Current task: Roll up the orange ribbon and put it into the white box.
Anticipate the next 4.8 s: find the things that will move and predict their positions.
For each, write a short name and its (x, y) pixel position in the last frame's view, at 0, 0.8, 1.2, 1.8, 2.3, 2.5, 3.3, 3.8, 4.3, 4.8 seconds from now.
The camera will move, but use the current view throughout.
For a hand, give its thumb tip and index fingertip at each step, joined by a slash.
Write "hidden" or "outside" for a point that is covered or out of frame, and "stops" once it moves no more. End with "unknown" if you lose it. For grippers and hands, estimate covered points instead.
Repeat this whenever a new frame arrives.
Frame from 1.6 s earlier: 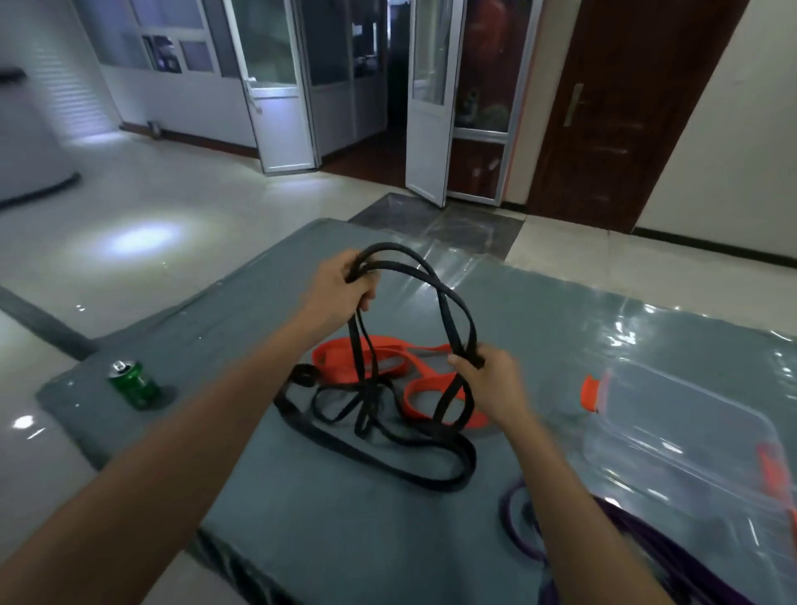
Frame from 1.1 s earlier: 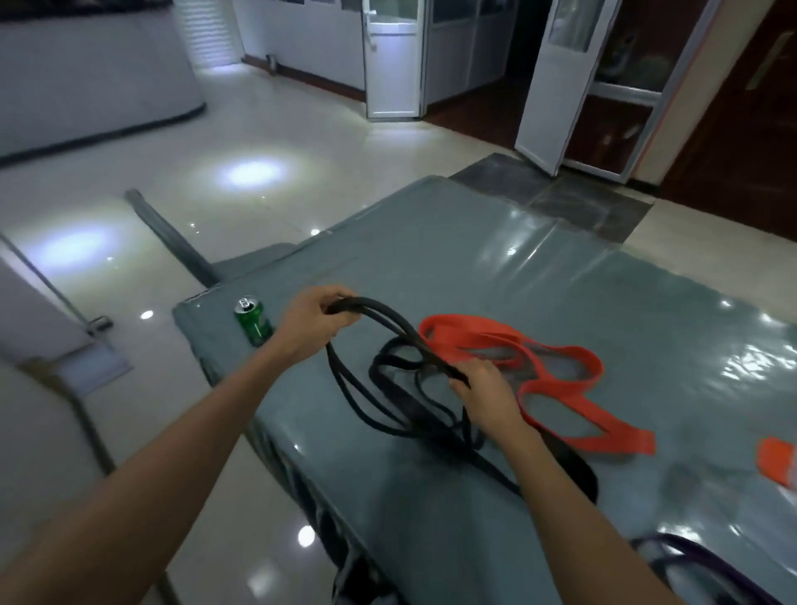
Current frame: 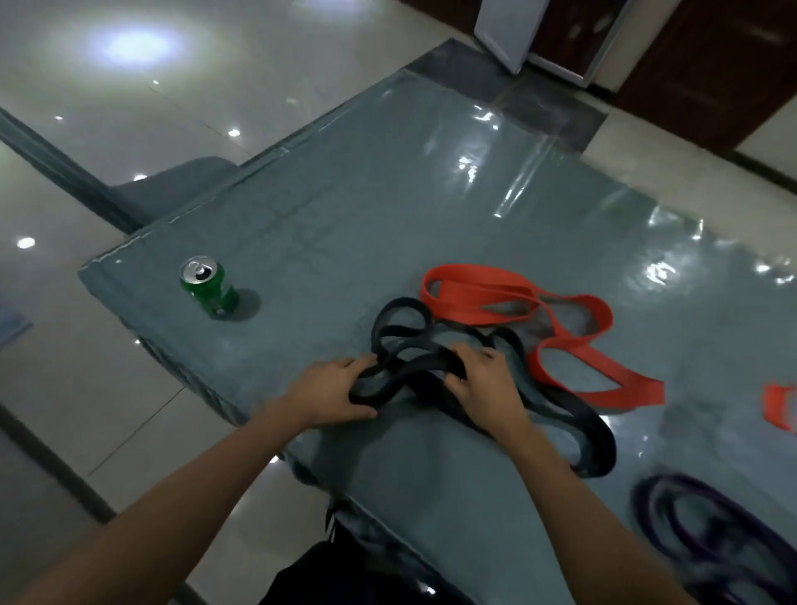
thin black band: (417, 372) (649, 580) outside outside outside outside outside outside outside outside
left hand: (376, 411)/(374, 353) (570, 504)/(589, 486) (583, 591)/(621, 548) (678, 578)/(690, 564) outside outside outside outside outside outside
right hand: (450, 376)/(449, 356) outside/(650, 602) outside outside outside outside outside outside outside outside

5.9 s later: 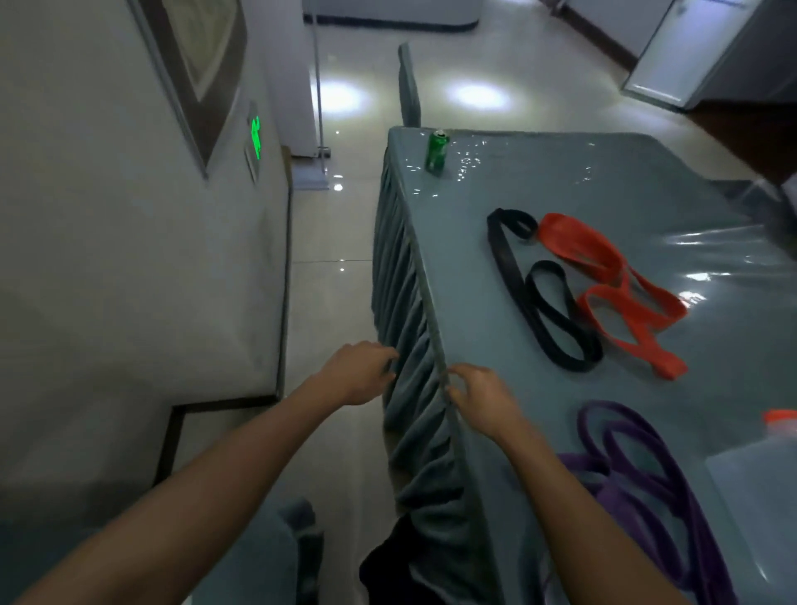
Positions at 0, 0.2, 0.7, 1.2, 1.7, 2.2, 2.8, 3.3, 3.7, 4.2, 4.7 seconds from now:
wide black band: (542, 293) (542, 293) (542, 293) (531, 272) (524, 270) (521, 233) (479, 220) (478, 233) (479, 241) (561, 303) (615, 518)
left hand: (394, 372)/(393, 361) (446, 348)/(451, 338) (524, 315)/(529, 308) (514, 306)/(543, 300) (521, 300)/(530, 297) (511, 227)/(511, 228) (474, 196)/(476, 191) (462, 208)/(474, 196) (472, 207)/(476, 208) (540, 242)/(553, 244) (597, 415)/(614, 420)
right hand: (449, 385)/(448, 368) (504, 362)/(505, 347) (585, 364)/(594, 353) (553, 332)/(604, 338) (538, 342)/(574, 335) (555, 263)/(553, 255) (506, 212)/(506, 207) (498, 216)/(502, 203) (507, 225)/(512, 220) (564, 281)/(578, 280) (584, 506)/(623, 523)

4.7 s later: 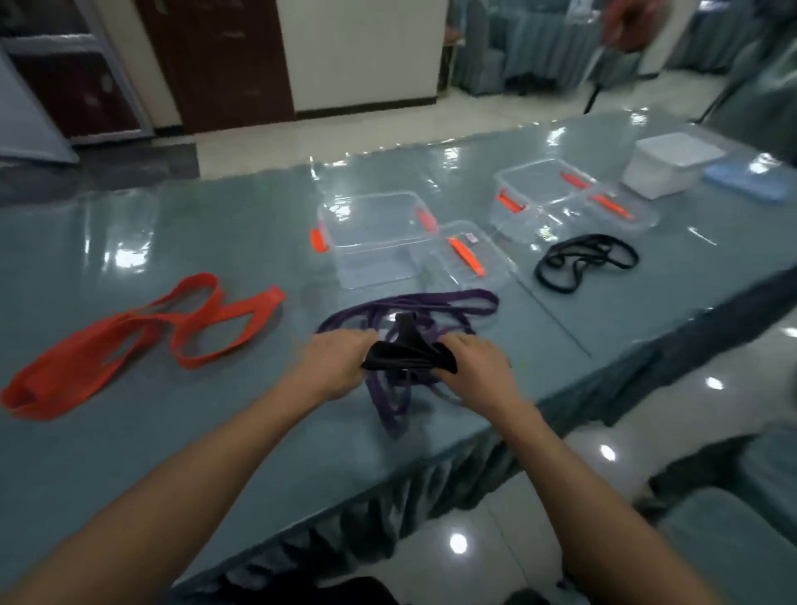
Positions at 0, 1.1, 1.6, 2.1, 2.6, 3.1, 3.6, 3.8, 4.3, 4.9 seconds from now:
wide black band: (408, 352) (563, 331) (580, 305) (568, 327) (566, 322) (581, 302) (581, 302) (581, 302) hidden hidden
left hand: (366, 361)/(368, 349) (546, 298)/(549, 292) (606, 276)/(607, 270) (609, 318)/(597, 288) (616, 317)/(605, 296) (545, 326)/(530, 312) (402, 378)/(385, 374) (358, 397)/(340, 395) (273, 372)/(262, 379) (178, 360)/(173, 347)
right hand: (436, 374)/(441, 350) (605, 313)/(607, 298) (648, 275)/(647, 267) (639, 297)/(636, 267) (648, 286)/(642, 269) (583, 316)/(568, 310) (443, 359)/(440, 360) (392, 365)/(378, 362) (306, 317)/(285, 304) (256, 300)/(259, 304)

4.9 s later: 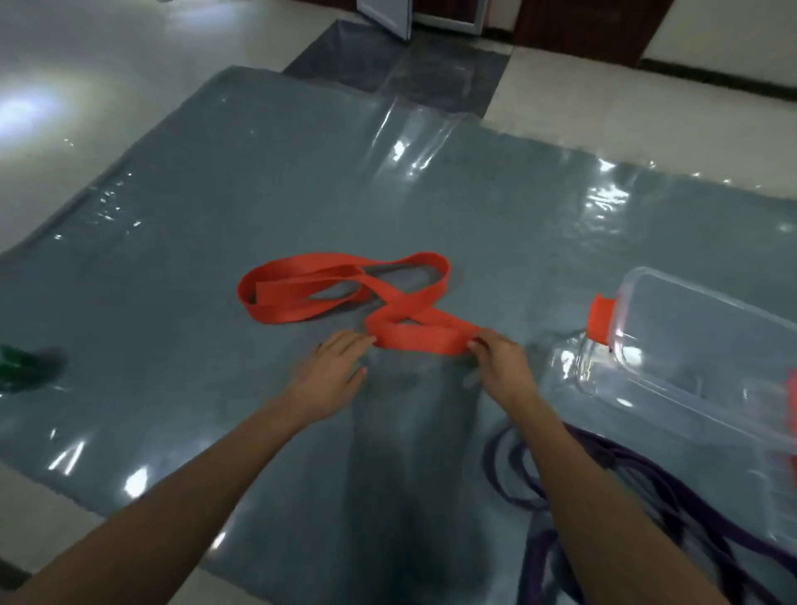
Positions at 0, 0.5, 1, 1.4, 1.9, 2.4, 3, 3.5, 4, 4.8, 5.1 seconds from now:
orange ribbon: (367, 297) (376, 301) (365, 304) (372, 314) (380, 315) (386, 323) (387, 324) (382, 332) (394, 364) outside outside
left hand: (362, 369)/(367, 341) (334, 310)/(344, 264) (349, 301)/(348, 262) (336, 305)/(348, 275) (368, 299)/(368, 286) (376, 334)/(364, 277) (350, 293)/(395, 282) (350, 337)/(349, 277) (335, 352)/(364, 323) outside outside
right hand: (473, 343)/(472, 345) (509, 316)/(495, 320) (442, 297)/(451, 281) (403, 317)/(405, 291) (409, 335)/(414, 313) (396, 328)/(408, 308) (415, 320)/(407, 263) (413, 332)/(418, 307) (407, 398)/(423, 365) outside outside

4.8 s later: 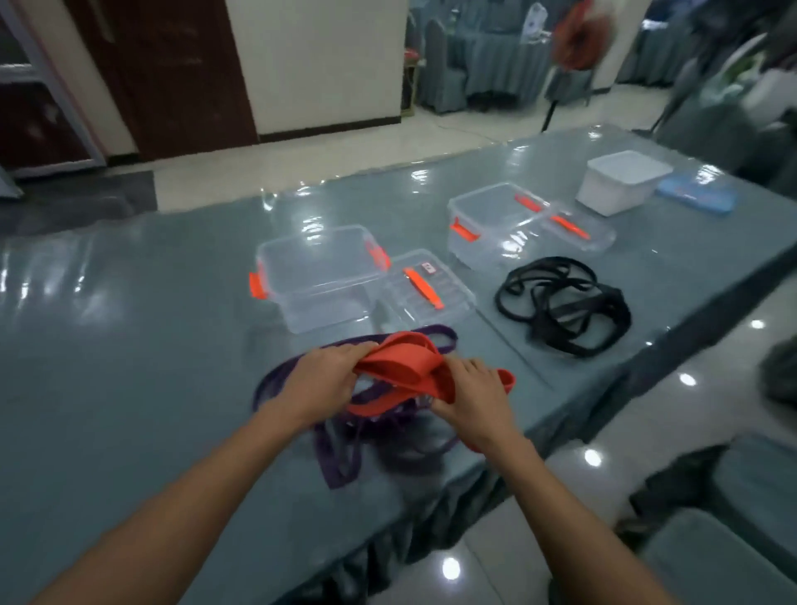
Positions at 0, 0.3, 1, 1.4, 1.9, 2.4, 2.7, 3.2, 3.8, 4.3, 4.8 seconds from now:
orange ribbon: (405, 372) (553, 387) (672, 337) (739, 328) outside (762, 255) (738, 237) (687, 205) (677, 223) (678, 223) (687, 219)
left hand: (352, 375)/(375, 343) (499, 377)/(528, 354) (631, 318)/(659, 303) (699, 307)/(722, 298) (768, 282)/(779, 276) (727, 253)/(738, 245) (711, 239)/(717, 228) (676, 210)/(671, 198) (682, 230)/(662, 213) (675, 225)/(662, 217) (682, 212)/(672, 205)
right hand: (432, 406)/(440, 365) (582, 428)/(585, 392) (699, 374)/(708, 355) (762, 361)/(770, 349) outside (791, 270)/(786, 253) (771, 248)/(761, 234) (711, 213)/(692, 202) (696, 225)/(679, 214) (705, 214)/(696, 210) (706, 213)/(699, 208)

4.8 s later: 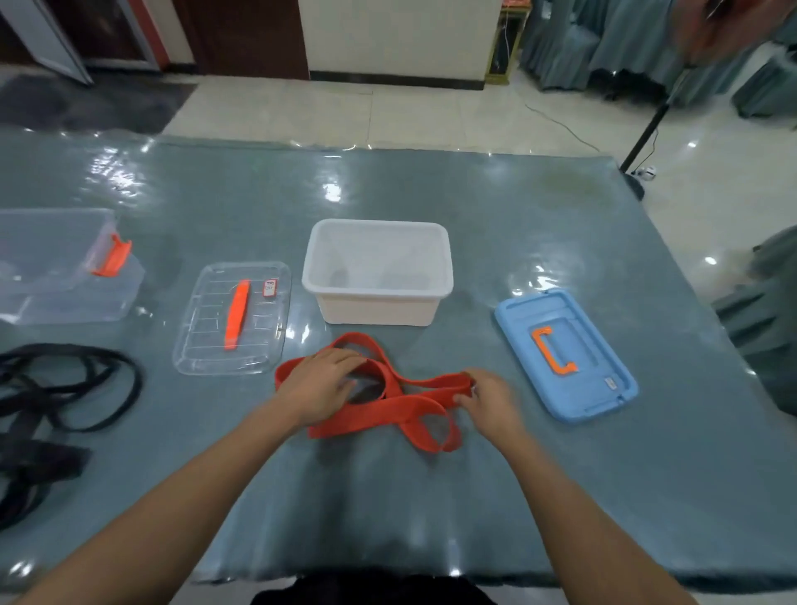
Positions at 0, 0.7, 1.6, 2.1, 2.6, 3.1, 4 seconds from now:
orange ribbon: (380, 397) (430, 374) (446, 380) (454, 378) (445, 375) (448, 381) (448, 385)
left hand: (351, 382)/(363, 359) (455, 227)/(450, 216) (466, 276)/(446, 283) (470, 281)/(471, 279) (458, 283)/(450, 274) (451, 306)/(443, 292) (456, 304)/(461, 285)
right hand: (457, 403)/(459, 386) (505, 187)/(505, 174) (489, 273)/(496, 264) (470, 251)/(474, 265) (462, 279)/(461, 275) (469, 309)/(460, 286) (458, 309)/(448, 294)

